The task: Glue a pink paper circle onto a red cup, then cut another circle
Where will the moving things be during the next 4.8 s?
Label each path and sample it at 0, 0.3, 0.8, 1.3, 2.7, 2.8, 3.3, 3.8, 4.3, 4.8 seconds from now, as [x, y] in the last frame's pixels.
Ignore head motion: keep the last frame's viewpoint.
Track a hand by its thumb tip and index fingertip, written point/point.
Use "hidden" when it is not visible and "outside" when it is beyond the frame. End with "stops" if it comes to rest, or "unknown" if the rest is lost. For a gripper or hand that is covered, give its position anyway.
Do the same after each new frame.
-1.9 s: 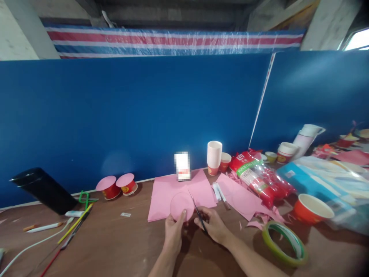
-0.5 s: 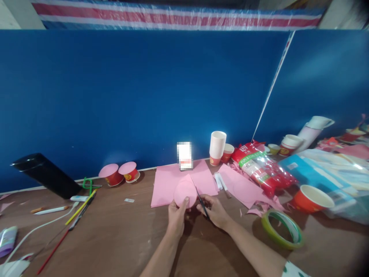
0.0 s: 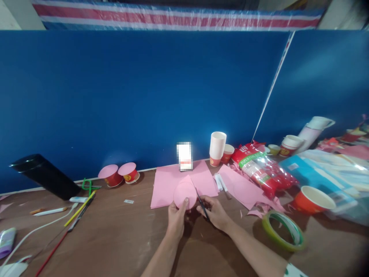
right hand: [198, 208]/[195, 201] [198, 208]/[195, 202] [197, 208]/[195, 202] [197, 209]/[195, 203] [198, 208]/[195, 202] [198, 208]/[195, 203] [198, 207]/[196, 204] [198, 208]/[197, 204] [198, 207]/[202, 200] [198, 209]/[204, 206]

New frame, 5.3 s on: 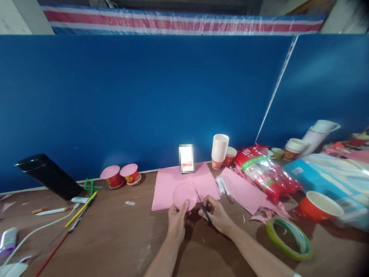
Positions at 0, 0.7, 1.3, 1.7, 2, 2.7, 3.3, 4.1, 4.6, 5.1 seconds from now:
black-handled scissors: [202, 204] [202, 204] [202, 204] [202, 204] [202, 204] [205, 199] [208, 197] [209, 201] [207, 204] [206, 201]
right hand: [199, 213]/[206, 208] [200, 210]/[206, 208] [200, 211]/[206, 208] [200, 210]/[206, 208] [200, 209]/[204, 204] [202, 205]/[203, 200] [206, 200]/[205, 197] [204, 204]/[211, 203] [202, 209]/[207, 207] [203, 207]/[207, 203]

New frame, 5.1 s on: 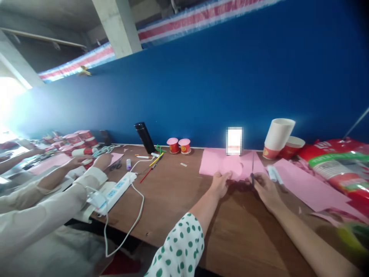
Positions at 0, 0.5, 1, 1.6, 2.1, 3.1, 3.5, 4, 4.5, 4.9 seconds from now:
pink paper circle: [231, 168] [230, 167] [230, 166] [230, 164] [228, 165] [226, 163] [220, 162] [225, 163] stops
left hand: [233, 172]/[232, 170] [233, 171]/[231, 171] [232, 171]/[230, 170] [231, 170]/[228, 171] [230, 170]/[228, 170] [228, 168]/[225, 170] [223, 168]/[221, 169] [228, 169]/[225, 169] stops
right hand: [249, 178]/[253, 178] [248, 178]/[249, 174] [249, 178]/[251, 174] [248, 180]/[248, 176] [248, 181]/[249, 176] [247, 180]/[248, 175] [244, 186]/[246, 178] [243, 186]/[245, 178] [246, 181]/[247, 176] [247, 182]/[247, 176]

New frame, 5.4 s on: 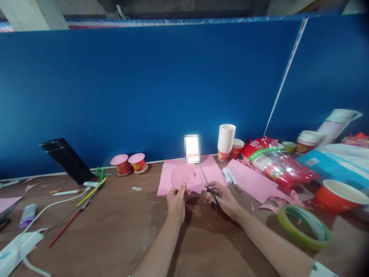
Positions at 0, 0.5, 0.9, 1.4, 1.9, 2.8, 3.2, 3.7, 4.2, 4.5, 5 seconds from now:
pink paper circle: [182, 177] [181, 177] [179, 176] [181, 177] [181, 178] [184, 178] [186, 179] [187, 180] stops
left hand: [187, 184]/[185, 185] [186, 184]/[184, 184] [185, 183]/[183, 184] [187, 184]/[185, 184] [188, 184]/[186, 185] [189, 185]/[188, 186] [191, 186]/[189, 187] [192, 186]/[190, 188] stops
right hand: [207, 195]/[207, 187] [205, 200]/[202, 193] [204, 202]/[201, 194] [203, 201]/[202, 195] [204, 200]/[202, 194] [204, 201]/[201, 194] [204, 201]/[201, 193] [204, 200]/[202, 193] [204, 199]/[202, 192] [205, 198]/[203, 191] [207, 195]/[204, 188]

